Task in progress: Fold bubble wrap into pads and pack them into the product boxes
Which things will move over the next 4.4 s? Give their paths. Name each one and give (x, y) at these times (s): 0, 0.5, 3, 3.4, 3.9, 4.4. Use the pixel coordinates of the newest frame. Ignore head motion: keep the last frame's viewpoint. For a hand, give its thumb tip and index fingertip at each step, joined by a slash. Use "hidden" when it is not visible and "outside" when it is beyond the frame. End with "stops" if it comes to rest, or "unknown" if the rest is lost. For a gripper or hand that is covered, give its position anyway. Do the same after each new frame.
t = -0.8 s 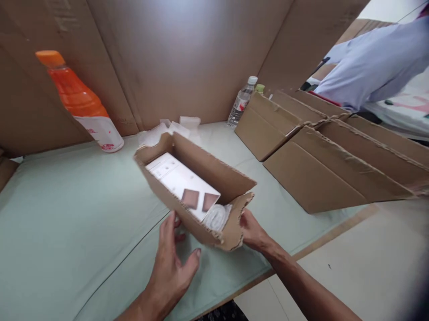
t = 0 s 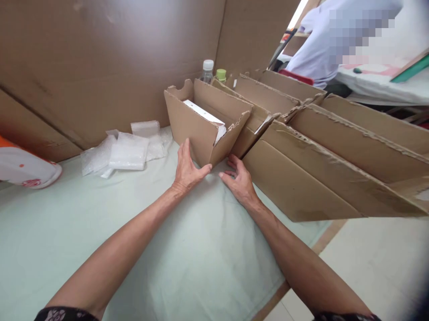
bubble wrap sheet: (129, 152) (129, 152) (129, 152) (129, 152) (125, 152) (131, 220)
left hand: (212, 166)/(190, 138) (228, 136)/(224, 118) unknown
right hand: (219, 173)/(227, 154) (216, 172)/(221, 156) (130, 243)/(109, 236) (54, 294)/(34, 263) (131, 178)/(125, 166) (158, 206)/(159, 205)

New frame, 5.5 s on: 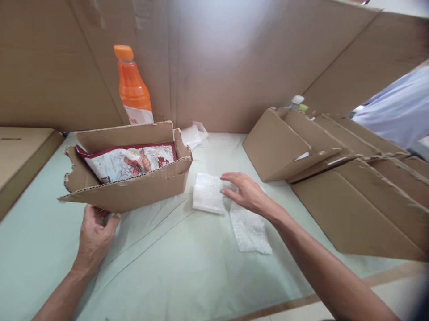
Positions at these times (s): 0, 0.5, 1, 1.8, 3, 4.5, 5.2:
cardboard box with snack bags: (129, 171) (137, 168) (131, 155) (139, 148) stops
bubble wrap sheet: (209, 193) (208, 174) (206, 170) (203, 164) (208, 184) (205, 177) (209, 188)
long bubble wrap sheet: (249, 227) (249, 227) (249, 227) (249, 227) (249, 227) (210, 216) (212, 198)
right hand: (224, 189)/(220, 183) (215, 160)/(215, 161) (181, 180)/(180, 175) (206, 154)/(207, 154) (231, 158)/(232, 149) (213, 178)/(213, 174) (232, 198)/(223, 194)

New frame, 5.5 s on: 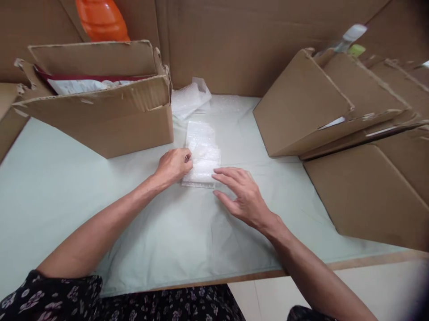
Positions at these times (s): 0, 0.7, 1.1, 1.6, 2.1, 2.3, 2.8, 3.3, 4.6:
cardboard box with snack bags: (104, 100) (104, 100) (104, 100) (104, 100) (104, 100) (104, 100) (104, 100) (104, 100) (59, 158)
bubble wrap sheet: (201, 159) (196, 167) (196, 168) (193, 170) (191, 190) (184, 198) (179, 197) (178, 198) hidden
long bubble wrap sheet: (201, 168) (198, 175) (198, 177) (194, 176) (192, 189) (184, 198) (179, 197) (179, 198) hidden
left hand: (187, 163)/(190, 163) (184, 187)/(194, 169) (189, 186)/(193, 170) (179, 189)/(190, 171) (183, 203)/(176, 187) (183, 205)/(176, 186) (175, 206)/(160, 175) (173, 217)/(155, 182) (41, 214)/(39, 188)
right hand: (218, 187)/(212, 177) (211, 187)/(205, 177) (211, 197)/(204, 188) (207, 187)/(198, 181) (193, 196)/(191, 198) (192, 207)/(189, 205) (187, 208)/(183, 200) (181, 196)/(179, 188) unknown

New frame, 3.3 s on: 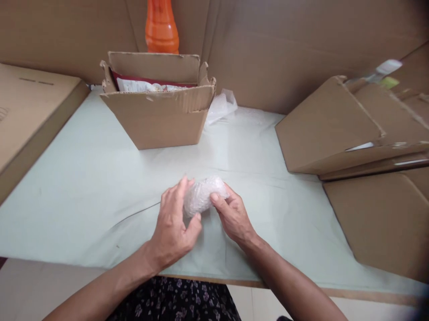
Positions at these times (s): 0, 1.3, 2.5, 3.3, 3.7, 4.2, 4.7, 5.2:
cardboard box with snack bags: (160, 101) (138, 142) (148, 160) (229, 178) (405, 238) (410, 224) (390, 211) (390, 211)
bubble wrap sheet: (204, 194) hidden (147, 166) (147, 166) hidden hidden hidden hidden
long bubble wrap sheet: (204, 194) hidden (147, 166) (147, 166) hidden hidden hidden hidden
left hand: (197, 210)/(189, 175) (105, 183)/(119, 161) (107, 198)/(97, 179) unknown

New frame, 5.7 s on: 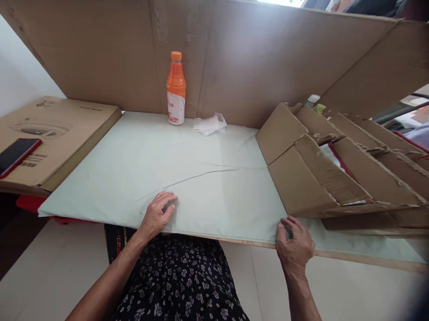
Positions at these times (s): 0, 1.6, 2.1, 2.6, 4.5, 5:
bubble wrap sheet: hidden hidden hidden (275, 101) (198, 125) hidden
long bubble wrap sheet: hidden hidden hidden (275, 103) (187, 130) (187, 130)
rolled bubble wrap pad: hidden hidden hidden hidden (322, 110) (201, 123)
left hand: (172, 204)/(177, 199) (185, 194)/(186, 191) (231, 158)/(236, 159) (227, 152)/(233, 153) (217, 145)/(219, 143) (203, 137)/(199, 134)
right hand: (281, 224)/(280, 220) (355, 167)/(350, 163) (315, 175)/(312, 174) (294, 96)/(300, 85) (336, 82)/(330, 85) (356, 131)/(354, 132)

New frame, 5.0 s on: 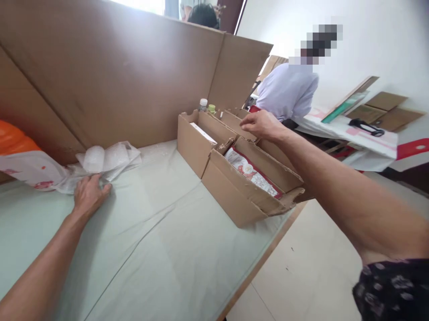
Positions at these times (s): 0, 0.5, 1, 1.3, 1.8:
loosely folded bubble wrap piece: hidden (230, 127) (180, 157) (166, 193) (190, 188)
left hand: (109, 182)/(102, 178) (112, 202)/(112, 198) (188, 174)/(184, 166) (166, 202)/(160, 192) (188, 198)/(182, 184)
right hand: (240, 128)/(239, 129) (228, 126)/(236, 129) (259, 139)/(252, 142) (264, 165)/(258, 165) (261, 163)/(257, 164)

